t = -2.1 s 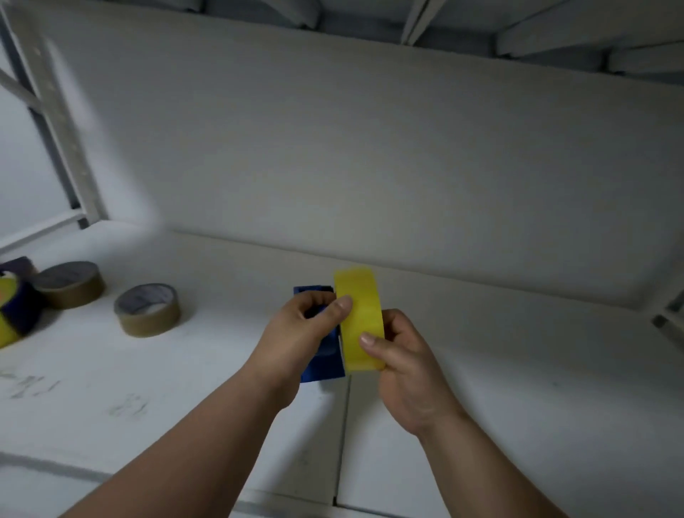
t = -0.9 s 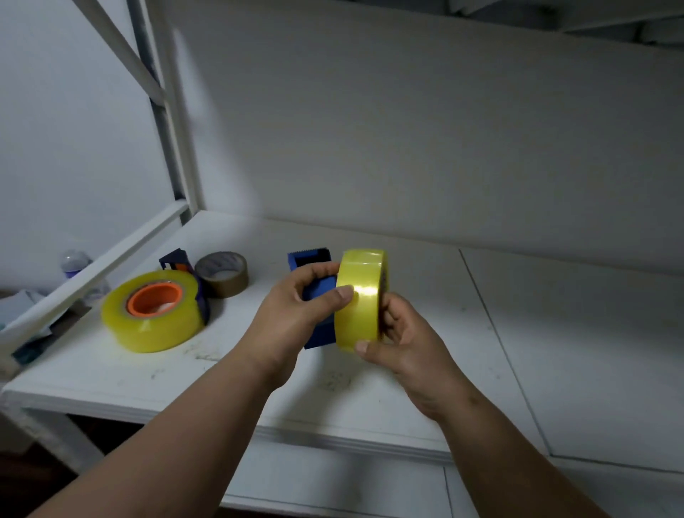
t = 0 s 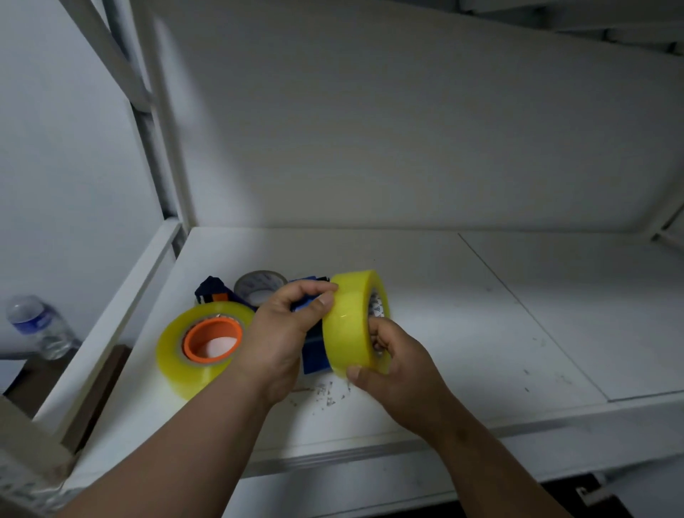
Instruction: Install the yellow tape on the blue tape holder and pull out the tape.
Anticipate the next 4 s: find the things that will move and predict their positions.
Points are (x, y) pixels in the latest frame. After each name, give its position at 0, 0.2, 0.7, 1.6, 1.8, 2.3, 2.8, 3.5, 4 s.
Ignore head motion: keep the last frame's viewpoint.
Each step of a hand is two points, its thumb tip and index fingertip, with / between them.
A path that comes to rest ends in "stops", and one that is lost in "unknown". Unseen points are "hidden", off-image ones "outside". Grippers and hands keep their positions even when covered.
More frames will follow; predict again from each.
yellow tape roll with white core: (356, 323) (354, 322) (388, 312) (372, 316) (376, 314) (371, 315) (375, 322) (359, 324) (357, 312)
blue tape holder: (314, 331) (312, 327) (328, 322) (328, 314) (321, 324) (319, 301) (329, 319) (320, 316) (317, 294)
left hand: (334, 294)/(339, 290) (332, 295)/(334, 297) (321, 294)/(298, 248) (321, 297)/(308, 270) (309, 298)/(299, 283) (308, 287)/(288, 263) (326, 307)/(302, 289) (323, 335)/(323, 303) (324, 281)/(344, 303)
right hand: (348, 365)/(348, 328) (347, 362)/(351, 327) (395, 324)/(382, 305) (373, 336)/(367, 308) (379, 325)/(370, 303) (381, 325)/(365, 301) (378, 336)/(366, 311) (362, 350)/(358, 322) (351, 349)/(359, 306)

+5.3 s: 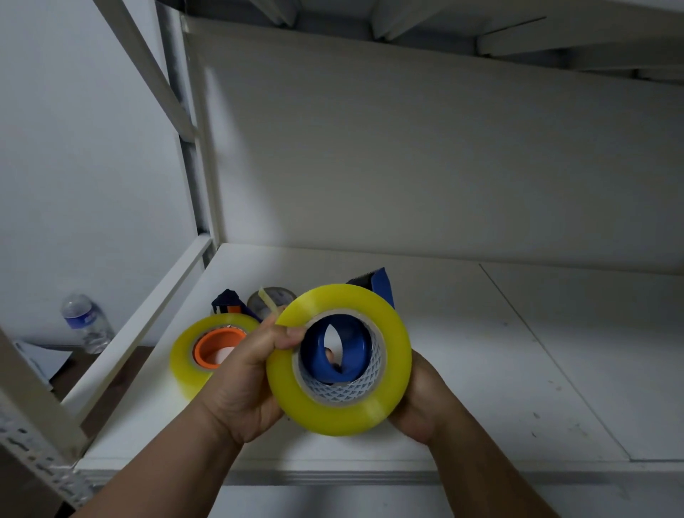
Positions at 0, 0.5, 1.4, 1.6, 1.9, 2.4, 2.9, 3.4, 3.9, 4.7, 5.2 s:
yellow tape roll with white core: (339, 359) (338, 340) (337, 321) (337, 327) (328, 329) (326, 341) (324, 358) (326, 375) (322, 384) (327, 375) (326, 371)
blue tape holder: (353, 326) (355, 319) (313, 290) (318, 285) (320, 289) (329, 294) (326, 300) (328, 313) (321, 319) (317, 313) (320, 313)
left hand: (306, 335)/(338, 309) (305, 322)/(328, 303) (349, 313)/(324, 300) (311, 290)/(304, 279) (295, 289)/(340, 300) (344, 356)/(327, 317) (345, 368)/(318, 303) (348, 370)/(335, 325) (350, 366)/(322, 314) (345, 352)/(313, 300) (349, 371)/(323, 308)
right hand: (378, 331)/(353, 328) (393, 316)/(371, 311) (327, 364)/(335, 324) (345, 351)/(341, 323) (336, 355)/(338, 323) (328, 369)/(330, 335) (334, 390)/(336, 361) (333, 354)/(334, 340) (332, 333)/(332, 339) (331, 315)/(328, 322) (339, 296)/(336, 303)

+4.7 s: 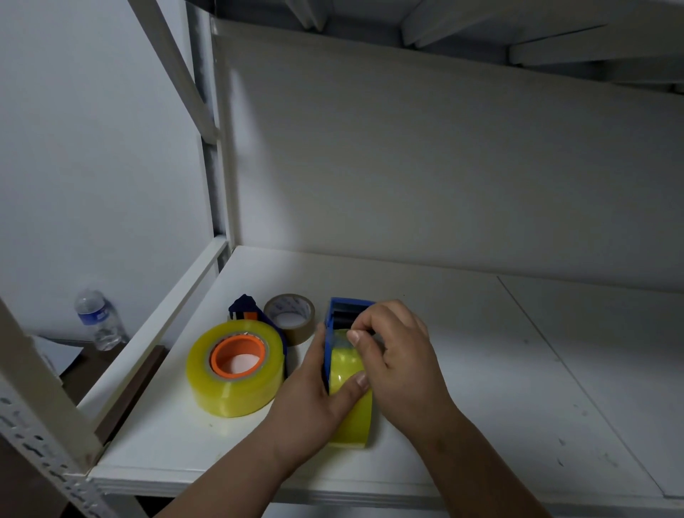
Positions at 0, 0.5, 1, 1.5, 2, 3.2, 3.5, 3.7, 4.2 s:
yellow tape roll with white core: (351, 393) (350, 390) (353, 394) (355, 400) (354, 396) (349, 404) (350, 412) stops
blue tape holder: (340, 327) (343, 326) (340, 335) (347, 337) (348, 334) (340, 343) (344, 350) (344, 351) (345, 357)
left hand: (369, 370)/(336, 312) (374, 391)/(345, 321) (371, 449)/(343, 328) (368, 420)/(342, 338) (367, 405)/(336, 342) (359, 419)/(324, 435) (362, 423)/(342, 424) (364, 427)/(338, 424) (365, 443)/(346, 432)
right hand: (357, 330)/(354, 338) (366, 312)/(363, 319) (365, 293)/(362, 300) (376, 265)/(376, 272) (382, 256)/(381, 264) (376, 250)/(377, 258) (374, 249)/(376, 258) (372, 249)/(375, 258) (369, 255)/(372, 265)

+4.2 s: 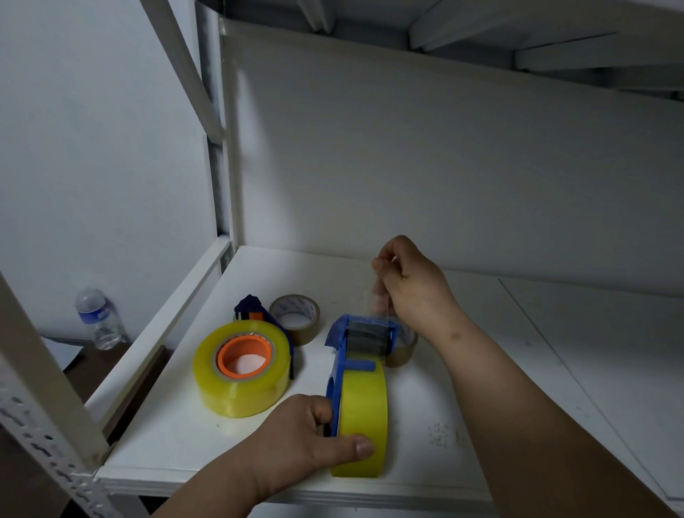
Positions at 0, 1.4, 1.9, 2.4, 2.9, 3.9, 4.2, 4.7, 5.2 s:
yellow tape roll with white core: (361, 417) (360, 424) (361, 418) (360, 415) (357, 408) (342, 373) (348, 371) (356, 372) (368, 374)
blue tape holder: (354, 358) (350, 366) (354, 358) (356, 355) (353, 347) (346, 316) (353, 319) (362, 324) (377, 332)
small brown tape roll: (402, 347) (402, 347) (402, 347) (402, 347) (402, 347) (402, 347) (402, 347) (408, 326) (412, 318)
left hand: (376, 444)/(354, 433) (371, 460)/(363, 444) (369, 447)/(365, 434) (372, 435)/(355, 443) (368, 422)/(360, 429) (326, 350)/(355, 360) (325, 352)/(340, 362) (335, 353)/(336, 359) (336, 371)/(330, 358)
right hand: (378, 257)/(381, 266) (353, 300)/(335, 319) (357, 270)/(334, 319) (383, 271)/(345, 314) (414, 290)/(380, 306) (316, 394)/(328, 373) (313, 396)/(332, 374) (316, 398)/(334, 371) (327, 394)/(345, 381)

